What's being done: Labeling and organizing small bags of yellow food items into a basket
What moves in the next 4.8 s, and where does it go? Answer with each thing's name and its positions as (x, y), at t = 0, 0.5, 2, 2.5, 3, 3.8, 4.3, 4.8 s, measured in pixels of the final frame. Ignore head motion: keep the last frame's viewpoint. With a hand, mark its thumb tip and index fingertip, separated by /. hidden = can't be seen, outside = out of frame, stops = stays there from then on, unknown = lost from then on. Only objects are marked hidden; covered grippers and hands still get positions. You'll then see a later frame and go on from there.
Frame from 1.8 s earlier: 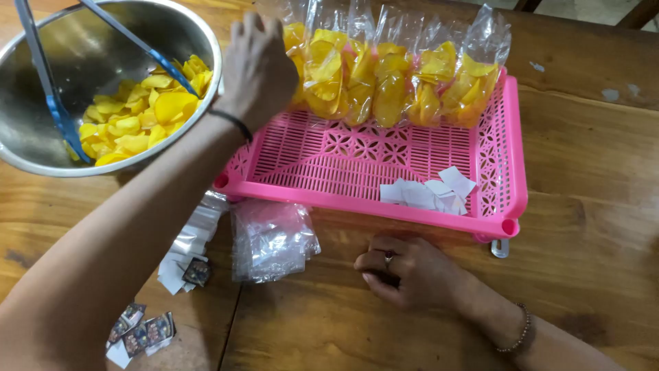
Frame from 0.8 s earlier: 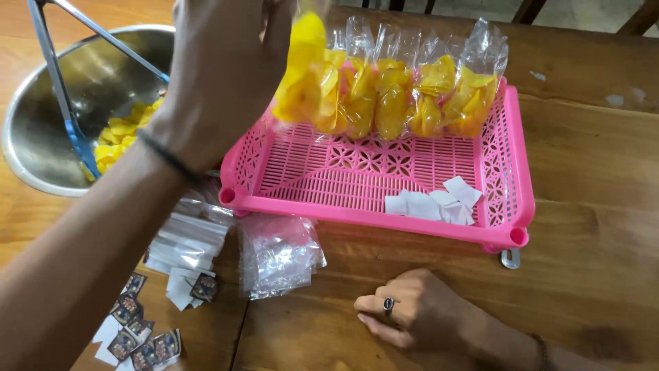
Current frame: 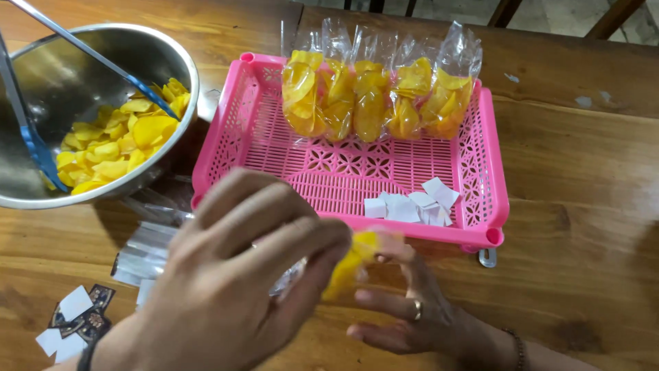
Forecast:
clear bag of yellow chips: (350, 263) (362, 290) (351, 270) (349, 273) (353, 268) stops
small dark label sticker: (176, 299) (176, 299) (168, 311) (242, 304) (342, 295) (349, 273) (334, 286) (333, 280)
left hand: (346, 238)/(340, 235) (389, 288)/(376, 290) (184, 317)/(183, 294) (193, 316)/(197, 310) (337, 308)/(344, 283) (344, 286)/(339, 264) (335, 297)/(327, 288) (330, 293)/(328, 274)
right hand: (350, 326)/(362, 293) (344, 355)/(341, 324) (344, 293)/(341, 252) (343, 291)/(345, 247) (361, 293)/(362, 256) (367, 276)/(364, 258) (348, 284)/(348, 281) (350, 286)/(347, 279)

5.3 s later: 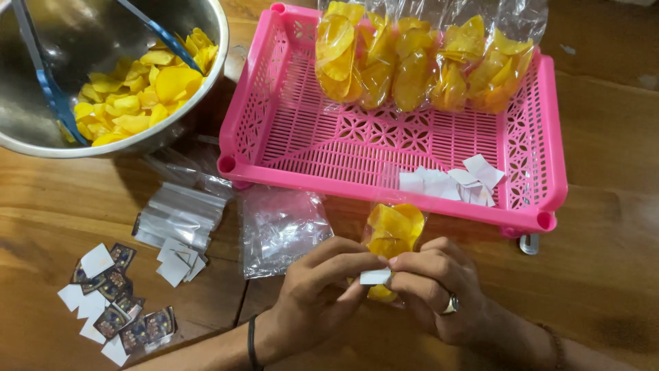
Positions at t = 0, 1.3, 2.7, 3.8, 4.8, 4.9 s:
clear bag of yellow chips: (391, 245) (391, 245) (386, 248) (387, 245) (403, 257) (397, 270)
small dark label sticker: (375, 275) (403, 256) (388, 248) (392, 245) (410, 267) (404, 278)
white sticker backing paper: (375, 277) (349, 293) (360, 332) (377, 337) stops
left hand: (365, 274)/(380, 260) (379, 294)/(358, 297) (379, 329)/(376, 324) (390, 304)/(381, 300) (393, 308)/(363, 250) (395, 322)/(358, 233)
right hand: (397, 284)/(392, 277) (410, 264)/(421, 255) (395, 244)/(402, 244) (420, 226)/(437, 206) (424, 266)/(431, 254) (420, 277)/(426, 266)

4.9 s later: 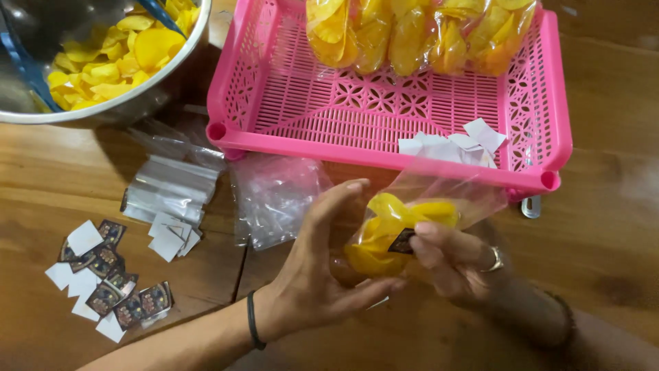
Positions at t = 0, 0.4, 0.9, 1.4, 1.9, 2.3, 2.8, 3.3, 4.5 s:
clear bag of yellow chips: (396, 235) (380, 248) (387, 261) (385, 266) (375, 255) (386, 269) (384, 270) (385, 263) (382, 228)
small dark label sticker: (404, 241) (371, 274) (376, 285) (382, 296) (373, 279) hidden hidden hidden hidden
left hand: (397, 282)/(356, 192) (394, 281)/(379, 203) (396, 294)/(389, 237) (394, 305)/(389, 227) (395, 290)/(389, 231) (398, 304)/(391, 251) (398, 303)/(372, 214) (388, 293)/(375, 226) (390, 288)/(356, 186)
right hand: (420, 239)/(426, 227) (412, 324)/(396, 266) (461, 274)/(409, 224) (420, 240)/(419, 228) (425, 235)/(396, 227) (428, 246)/(397, 237) (419, 258)/(392, 242) (399, 257)/(398, 245) (399, 231)/(399, 213)

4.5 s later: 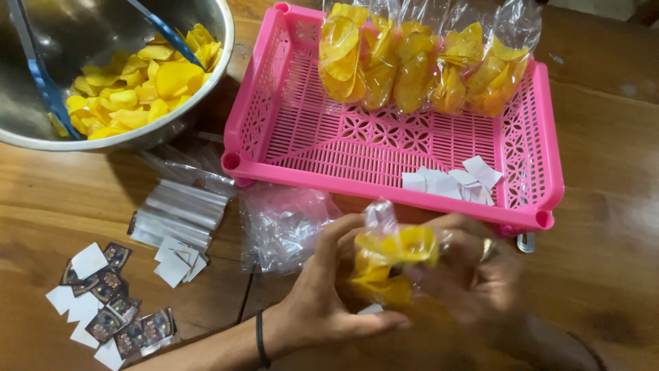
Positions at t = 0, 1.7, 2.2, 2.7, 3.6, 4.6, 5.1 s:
clear bag of yellow chips: (393, 263) (300, 56) stops
clear bag of yellow chips: hidden (339, 46) (387, 60) (454, 80) (409, 224) (392, 309) (394, 277)
left hand: (401, 323)/(370, 223) (383, 294)/(386, 242) (382, 294)/(383, 240) (382, 299)/(380, 244) (392, 298)/(367, 239) (402, 333)/(402, 253) (401, 303)/(392, 263)
right hand: (409, 266)/(409, 249) (393, 13)/(382, 6) unknown

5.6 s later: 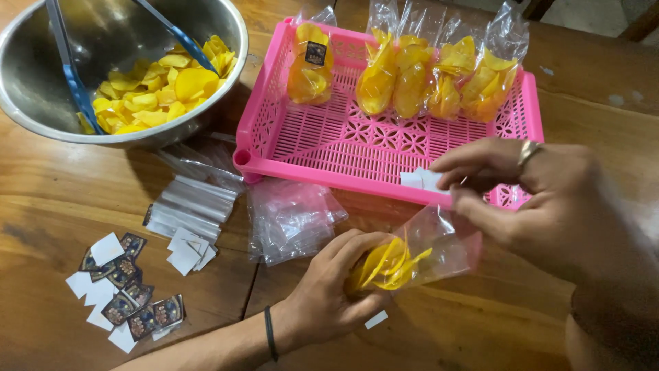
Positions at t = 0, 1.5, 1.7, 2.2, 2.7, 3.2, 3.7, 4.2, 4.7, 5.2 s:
clear bag of yellow chips: (311, 65) (311, 65) (311, 65) (308, 65) (302, 69) (303, 75) (301, 81) (309, 65) (304, 70) (306, 64)
small dark label sticker: (315, 54) (315, 54) (315, 54) (313, 53) (306, 58) (309, 63) (306, 72) (313, 52) stops
left hand: (390, 287)/(389, 241) (390, 276)/(380, 235) (388, 277)/(380, 237) (385, 284)/(378, 244) stops
right hand: (456, 199)/(436, 171) (423, 166)/(417, 144) (364, 120)/(363, 87) (299, 76)/(301, 15) (300, 81)/(294, 16) (304, 67)/(302, 33) (300, 58)/(304, 59) (303, 38)/(311, 43) (303, 44)/(312, 57) (311, 45)/(318, 63)

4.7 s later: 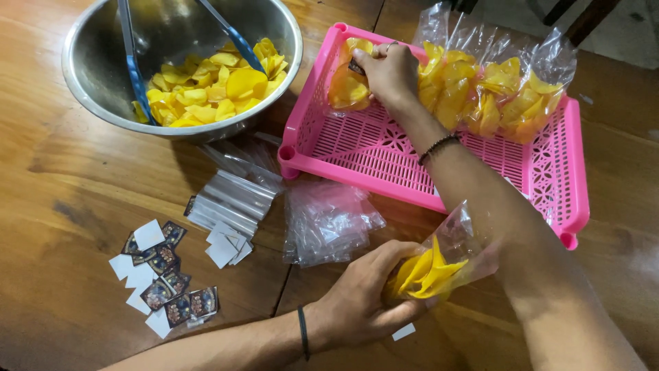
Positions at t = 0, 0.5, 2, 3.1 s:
clear bag of yellow chips: (426, 273) (428, 272) (398, 241) (440, 221)
left hand: (432, 302)/(424, 255) (434, 302)/(425, 255) (407, 250)/(398, 241) (431, 290)/(414, 219)
right hand: (353, 52)/(359, 65) (361, 53)/(365, 71) (434, 338)/(429, 314) (427, 255)/(438, 236)

